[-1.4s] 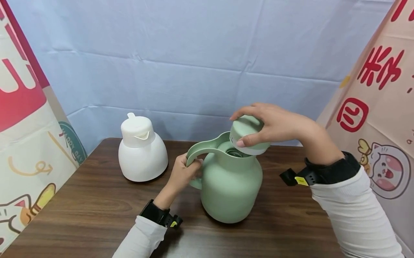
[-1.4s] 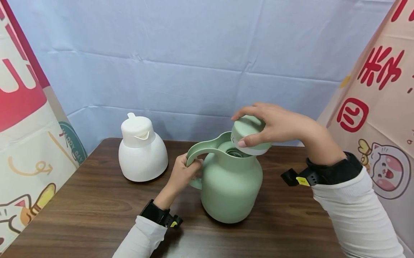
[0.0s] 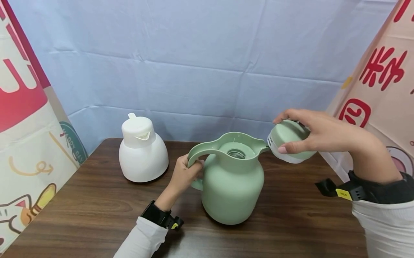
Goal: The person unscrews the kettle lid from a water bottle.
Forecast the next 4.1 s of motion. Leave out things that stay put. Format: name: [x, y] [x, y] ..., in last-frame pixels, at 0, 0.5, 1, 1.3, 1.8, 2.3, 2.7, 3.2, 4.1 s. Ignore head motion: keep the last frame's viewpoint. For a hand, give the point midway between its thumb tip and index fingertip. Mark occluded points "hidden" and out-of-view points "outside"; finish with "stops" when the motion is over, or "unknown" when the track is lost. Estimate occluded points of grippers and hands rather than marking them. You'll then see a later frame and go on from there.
green and white kettle lid: [292, 141] [294, 156] [293, 169] [292, 177] [293, 189] [292, 194] [290, 194] [287, 194] [284, 192]
right hand: [283, 139] [284, 154] [283, 166] [281, 174] [280, 185] [281, 192] [281, 192] [282, 190] [287, 181]

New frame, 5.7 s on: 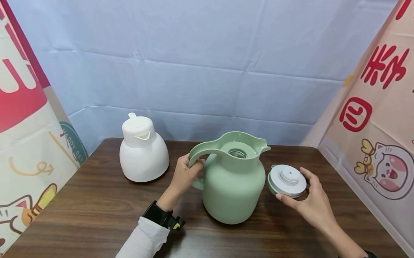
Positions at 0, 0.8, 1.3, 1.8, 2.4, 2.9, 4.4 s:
green kettle: [234, 181] [234, 181] [234, 181] [234, 181] [234, 181] [234, 180] [224, 163]
green and white kettle lid: [287, 182] [280, 194] [275, 201] [273, 206] [273, 206] [272, 206] [256, 183]
left hand: [203, 165] [203, 165] [203, 165] [203, 165] [203, 165] [202, 163] [195, 149]
right hand: [295, 180] [287, 193] [281, 201] [281, 207] [280, 208] [280, 207] [262, 185]

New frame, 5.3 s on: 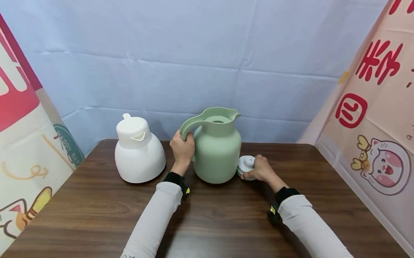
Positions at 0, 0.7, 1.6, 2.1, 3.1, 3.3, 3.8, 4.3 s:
green kettle: [217, 148] [217, 140] [217, 134] stops
green and white kettle lid: [246, 166] [245, 156] stops
left hand: [191, 138] [196, 131] [200, 128] [201, 126] [202, 132] [200, 135] [196, 143] [192, 152]
right hand: [253, 168] [251, 158] [251, 155] [251, 154] [251, 155] [254, 155] [256, 157] [248, 162]

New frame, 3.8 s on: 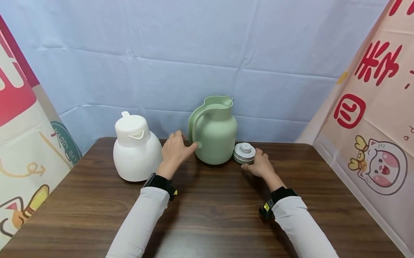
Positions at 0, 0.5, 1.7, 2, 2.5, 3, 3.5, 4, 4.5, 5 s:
white kettle: [137, 149] [137, 149] [137, 149] [137, 149] [137, 149] [138, 148] [139, 148] [142, 150] [147, 151] [149, 150]
left hand: [195, 142] [191, 151] [148, 166] [136, 165] [130, 148] [134, 141] [136, 141] [143, 144] [150, 145] [151, 147]
right hand: [255, 156] [247, 161] [209, 172] [201, 173] [191, 177] [184, 178] [186, 180] [196, 177] [204, 175] [206, 175]

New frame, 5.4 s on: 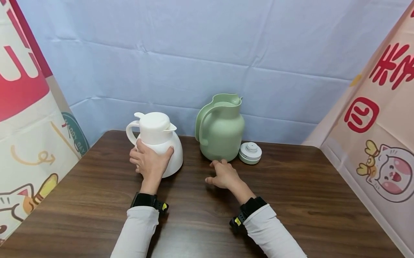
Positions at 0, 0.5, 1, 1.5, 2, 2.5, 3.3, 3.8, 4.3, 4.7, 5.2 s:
white kettle: [158, 145] [159, 146] [158, 146] [158, 146] [158, 146] [159, 147] [161, 151] [168, 157] [174, 163] [181, 167] [190, 172]
left hand: [160, 143] [161, 144] [144, 138] [133, 131] [139, 122] [140, 131] [136, 138] [145, 141] [150, 146] [157, 150] [165, 156]
right hand: [213, 172] [211, 172] [201, 176] [186, 181] [175, 185] [175, 186] [181, 187] [190, 190] [203, 192] [216, 194] [232, 198]

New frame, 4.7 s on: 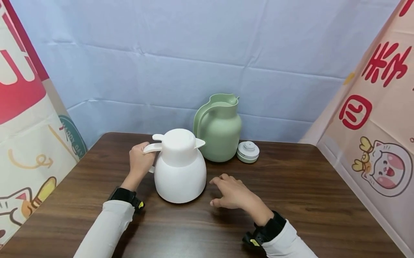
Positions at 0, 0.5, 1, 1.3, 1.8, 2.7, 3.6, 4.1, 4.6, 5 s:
white kettle: [180, 167] [188, 172] [201, 177] [207, 180] [216, 185] [225, 189] stops
left hand: [155, 151] [163, 156] [176, 162] [183, 165] [191, 171] [200, 176] [206, 178] stops
right hand: [215, 193] [231, 197] [240, 199] [246, 201] [254, 205] [261, 206] [262, 174] [253, 166] [236, 157] [221, 155]

